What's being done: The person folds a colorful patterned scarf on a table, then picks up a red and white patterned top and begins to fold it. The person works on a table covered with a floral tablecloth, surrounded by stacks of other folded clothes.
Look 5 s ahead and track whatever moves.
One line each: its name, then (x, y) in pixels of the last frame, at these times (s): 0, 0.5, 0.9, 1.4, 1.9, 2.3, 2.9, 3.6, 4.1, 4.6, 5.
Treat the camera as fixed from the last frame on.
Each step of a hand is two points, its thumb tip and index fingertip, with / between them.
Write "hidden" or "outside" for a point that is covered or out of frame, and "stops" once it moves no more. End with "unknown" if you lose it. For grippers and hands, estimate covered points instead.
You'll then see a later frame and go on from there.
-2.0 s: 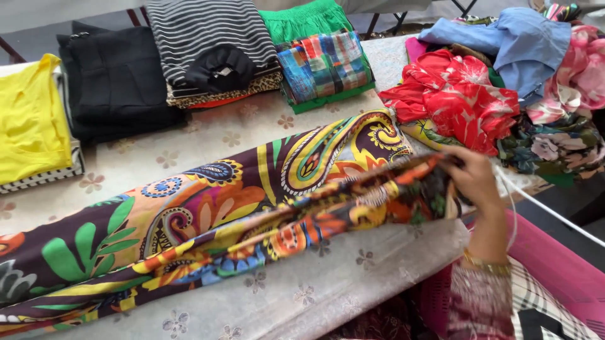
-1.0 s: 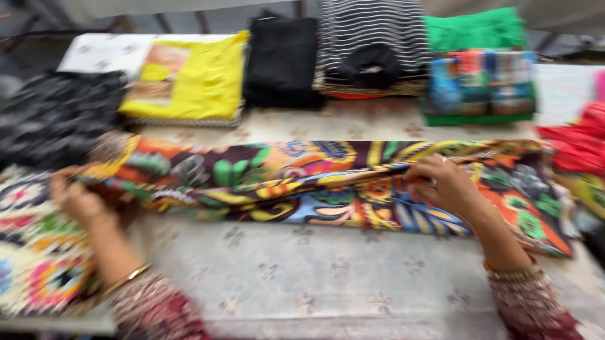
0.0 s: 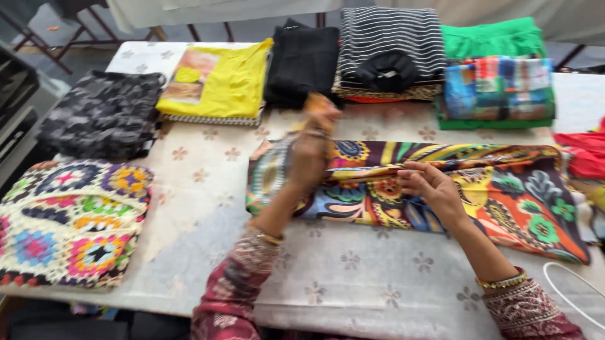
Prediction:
colorful paisley scarf: (406, 187) (432, 188) (428, 193) (425, 194) (427, 193) (355, 172) (354, 172) (358, 169) (396, 167) (395, 167) (395, 161)
left hand: (321, 134)/(330, 123) (376, 156)/(377, 147) (333, 158)/(330, 148) (334, 165)/(323, 145) (333, 176)/(326, 143) (268, 160)/(251, 138) (269, 162)/(254, 146) (293, 151)/(294, 136) (436, 147)/(421, 127) (342, 152)/(322, 136) (366, 139)/(366, 135)
right hand: (410, 177)/(402, 165) (427, 186)/(434, 163) (460, 182)/(479, 156) (525, 193)/(541, 178) (486, 181)/(492, 164) (463, 180)/(467, 170) (450, 181)/(463, 162) (460, 178)/(463, 166) (460, 180)/(461, 171) (443, 181)/(463, 161) (459, 174)/(477, 156)

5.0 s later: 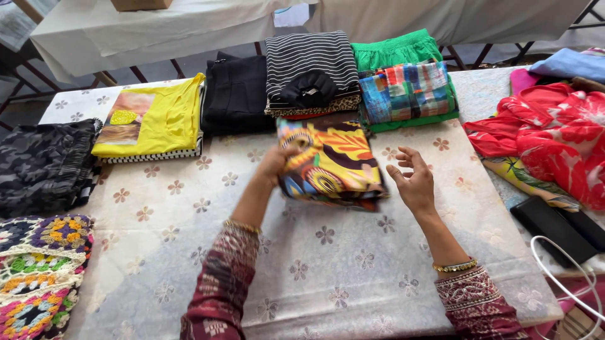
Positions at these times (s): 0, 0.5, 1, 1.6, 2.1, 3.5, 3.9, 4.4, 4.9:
colorful paisley scarf: (331, 162) (343, 159) (358, 193) (353, 193) (354, 194) (373, 141) (397, 206) (395, 206) (400, 216)
left hand: (299, 147)/(301, 142) (366, 189)/(365, 176) (379, 220)/(369, 192) (321, 182)/(305, 152) (317, 182)/(298, 155) (339, 132)/(339, 114) (348, 228)/(359, 224) (344, 231)/(361, 220) (360, 202)/(362, 192)
right hand: (386, 166)/(400, 147) (398, 164)/(407, 148) (387, 175)/(389, 163) (377, 179)/(385, 156) (368, 153)/(373, 136) (417, 125)/(412, 102) (445, 243)/(430, 233) (451, 252)/(428, 238) (433, 212)/(433, 203)

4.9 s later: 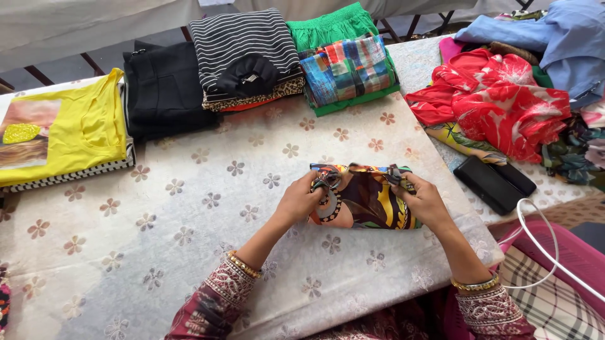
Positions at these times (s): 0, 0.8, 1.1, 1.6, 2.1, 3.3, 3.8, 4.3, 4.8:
colorful paisley scarf: (363, 196) (364, 195) (364, 194) (360, 171) (371, 26) (344, 61) stops
red and white patterned top: (492, 104) (492, 104) (492, 104) (492, 104) (492, 104) (499, 103) (393, 142) (314, 214) (284, 205)
left hand: (323, 189)/(323, 179) (339, 184)/(325, 171) (337, 189)/(319, 170) (324, 168)/(327, 150) (337, 48)/(341, 39) (236, 246)/(239, 215) (233, 214)/(236, 199) (248, 243)/(254, 223) (296, 238)/(299, 203)
right hand: (393, 187)/(392, 179) (386, 193)/(396, 184) (387, 196)/(398, 160) (394, 171)/(390, 148) (411, 30)/(412, 29) (511, 120)/(518, 117) (304, 197)/(294, 198) (349, 147)/(349, 139) (392, 144)/(405, 124)

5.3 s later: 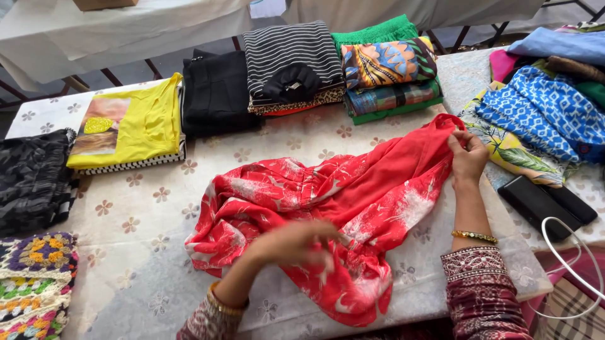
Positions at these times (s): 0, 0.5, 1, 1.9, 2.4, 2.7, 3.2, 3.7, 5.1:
red and white patterned top: (326, 208) (325, 209) (324, 213) (336, 213) (346, 201) (444, 122) (469, 121) (368, 174) (312, 164)
left hand: (328, 266)/(342, 243) (351, 280)/(368, 251) (306, 175)/(305, 157) (315, 174)/(314, 170) (313, 143)/(327, 144) (368, 31)/(389, 21) (280, 85)/(280, 86) (268, 172)/(270, 158) (186, 246)/(167, 233)
right hand: (450, 138)/(453, 133) (444, 144)/(453, 129) (430, 140)/(445, 128) (445, 135)/(461, 112) (458, 134)/(474, 110) unknown

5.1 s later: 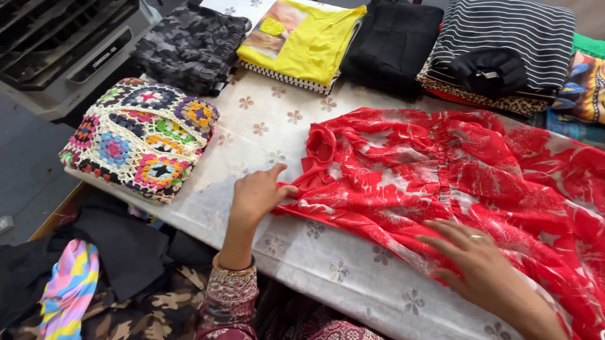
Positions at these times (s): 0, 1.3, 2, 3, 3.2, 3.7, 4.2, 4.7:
red and white patterned top: (463, 184) (446, 179) (446, 181) (437, 174) (442, 177) (446, 196) (446, 194) (437, 207)
left hand: (298, 189)/(286, 168) (265, 189)/(268, 159) (256, 203)/(272, 197) (261, 212)/(275, 192) (262, 196)/(272, 192) (212, 169)/(229, 163) (192, 148)/(216, 135) (167, 180)/(172, 152)
right hand: (438, 272)/(419, 231) (397, 265)/(383, 230) (491, 270)/(487, 252) (467, 266)/(461, 244) (476, 264)/(469, 244) (495, 280)/(483, 244) outside outside

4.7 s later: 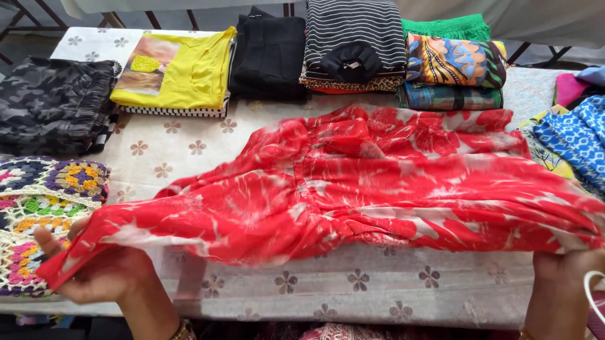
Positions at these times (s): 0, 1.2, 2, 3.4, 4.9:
red and white patterned top: (345, 189) (367, 184) (367, 181) (356, 197) (368, 203)
left hand: (52, 269)/(49, 234) (216, 165)/(202, 129) (306, 243)/(315, 229) (213, 169)/(188, 144) (177, 202)/(154, 194)
right hand: (576, 177)/(586, 172) (458, 141)/(471, 112) (401, 253)/(386, 240) (353, 320)/(323, 271) (346, 311)/(335, 302)

